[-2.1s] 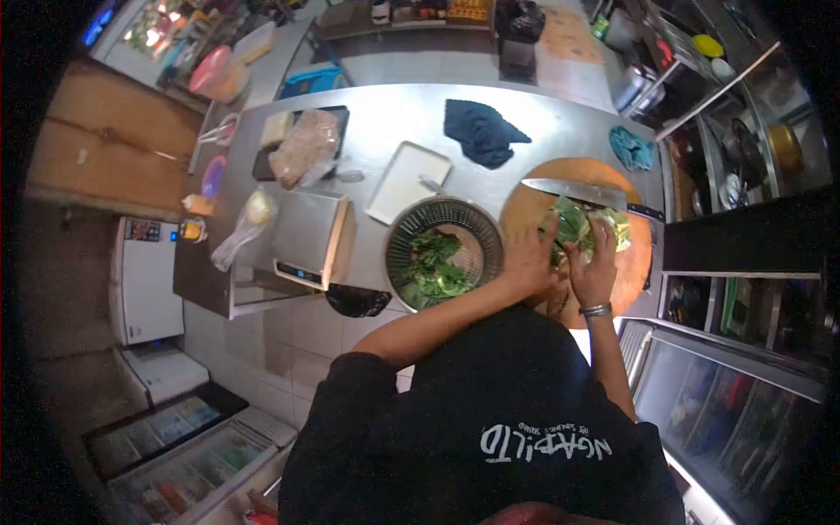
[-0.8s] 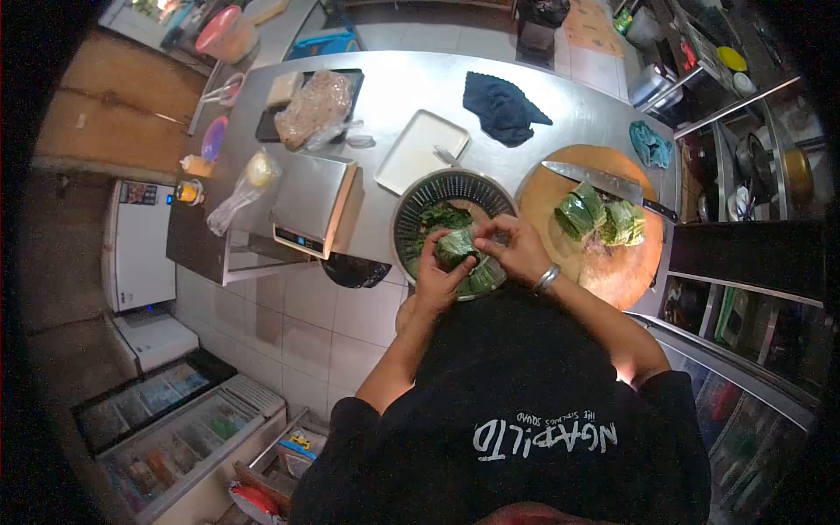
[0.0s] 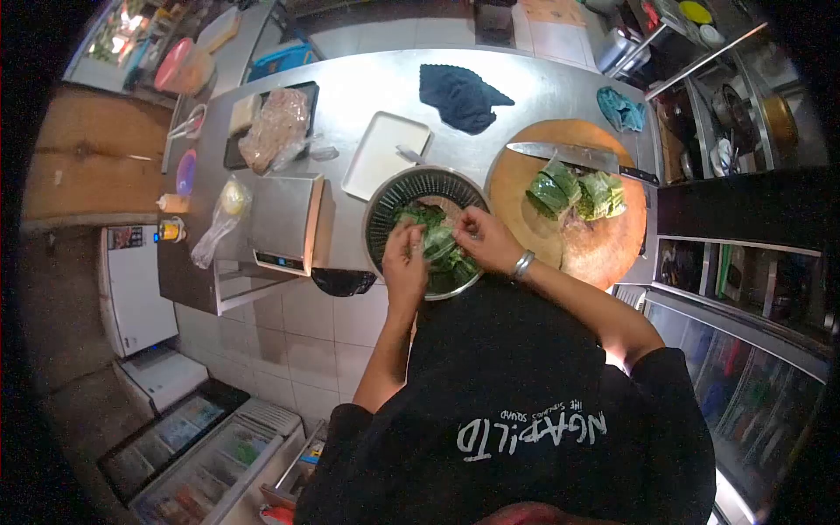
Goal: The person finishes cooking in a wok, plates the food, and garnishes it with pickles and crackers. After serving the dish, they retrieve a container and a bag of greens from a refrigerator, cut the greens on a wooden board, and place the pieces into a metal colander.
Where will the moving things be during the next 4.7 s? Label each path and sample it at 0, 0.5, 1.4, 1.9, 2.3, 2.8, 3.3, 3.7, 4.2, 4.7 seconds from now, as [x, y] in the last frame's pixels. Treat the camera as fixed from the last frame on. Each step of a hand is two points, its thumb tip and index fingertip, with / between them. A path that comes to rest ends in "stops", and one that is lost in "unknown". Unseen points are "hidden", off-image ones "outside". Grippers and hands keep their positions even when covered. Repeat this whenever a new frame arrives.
cut bundle of leafy greens: [545, 197] [545, 197] [522, 214] [436, 244] [421, 258] [434, 251] [432, 230] [449, 240] hidden hidden
clear plastic wrap strip: hidden hidden hidden hidden hidden [440, 245] [456, 230] [474, 230] [514, 254] [515, 259]
left hand: [416, 232]/[414, 219] [446, 236]/[428, 206] [536, 225]/[518, 176] [451, 256]/[433, 210] [448, 260]/[423, 233] [450, 253]/[432, 230] [448, 244]/[422, 217] [457, 247]/[446, 211] [443, 227]/[436, 214] [509, 209]/[521, 179]
right hand: [455, 228]/[461, 224] [460, 241]/[438, 222] [554, 190]/[551, 177] [467, 231]/[467, 224] [446, 241]/[442, 232] [463, 236]/[456, 228] [451, 228]/[453, 223] [475, 195]/[461, 202] [571, 186]/[588, 176] [513, 265]/[517, 243]

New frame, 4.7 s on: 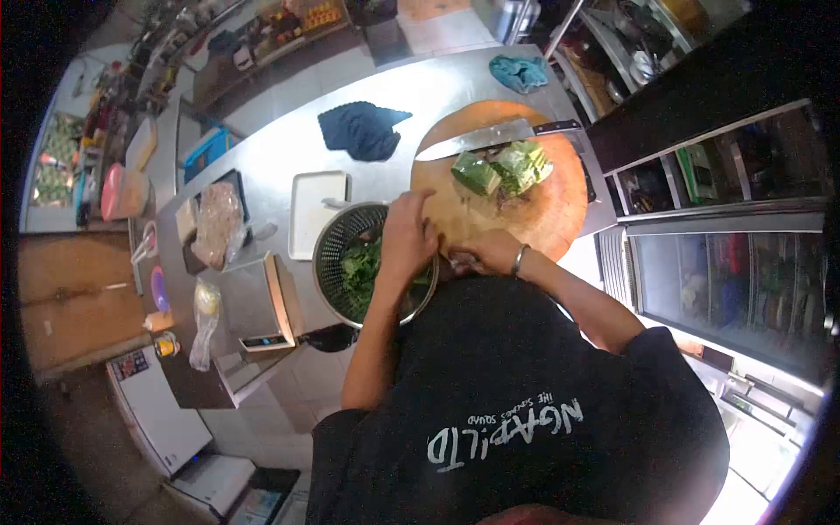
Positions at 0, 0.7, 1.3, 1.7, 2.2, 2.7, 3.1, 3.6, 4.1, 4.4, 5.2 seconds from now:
cut bundle of leafy greens: [475, 175] [439, 224] [360, 300] [369, 300] [356, 277] [384, 268] [382, 263] hidden hidden hidden hidden
cut bundle of pale green stems: [513, 171] [513, 171] [513, 171] [513, 171] [513, 171] [513, 171] [513, 171] [513, 171] [523, 165] [449, 215] [380, 288]
clear plastic wrap strip: hidden hidden hidden hidden [368, 276] [393, 258] [387, 249] [463, 234] [522, 282] hidden hidden
left hand: [429, 220]/[427, 188] [452, 239]/[433, 202] [383, 298]/[350, 278] [389, 299]/[353, 272] [371, 274]/[341, 269] [386, 281]/[368, 265] [387, 279]/[371, 265] [368, 276]/[359, 242] [529, 185]/[516, 149] [449, 202]/[439, 187] [396, 293]/[358, 267]
right hand: [460, 268]/[457, 245] [468, 221]/[461, 204] [364, 275]/[359, 270] [383, 279]/[372, 272] [383, 271]/[378, 264] [385, 235]/[380, 241] [389, 221]/[388, 228] [446, 190]/[445, 205] [510, 283]/[501, 284] [490, 245]/[492, 227] [382, 276]/[375, 269]

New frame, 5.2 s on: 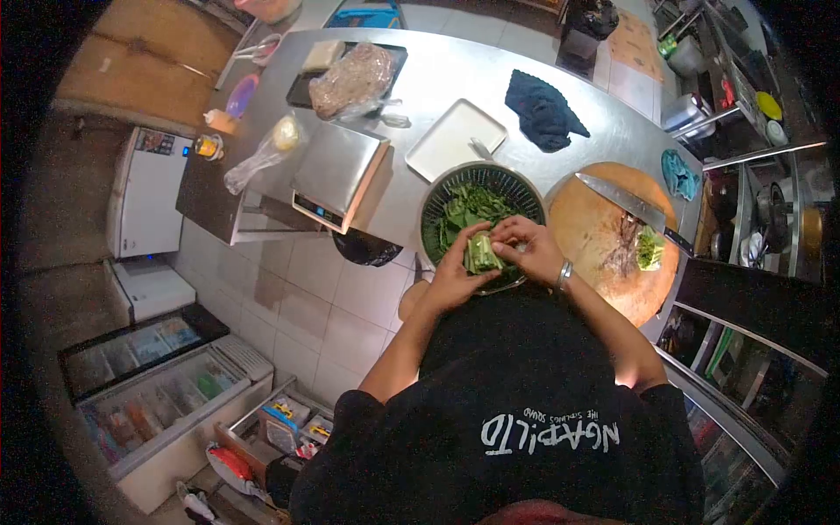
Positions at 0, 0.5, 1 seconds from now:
cut bundle of pale green stems: [483, 252] [472, 224] [488, 231]
left hand: [498, 268]/[484, 221] [489, 231]/[459, 208] [492, 249]/[487, 208]
right hand: [497, 244]/[493, 234] [495, 249]/[503, 247] [505, 228]/[503, 227]

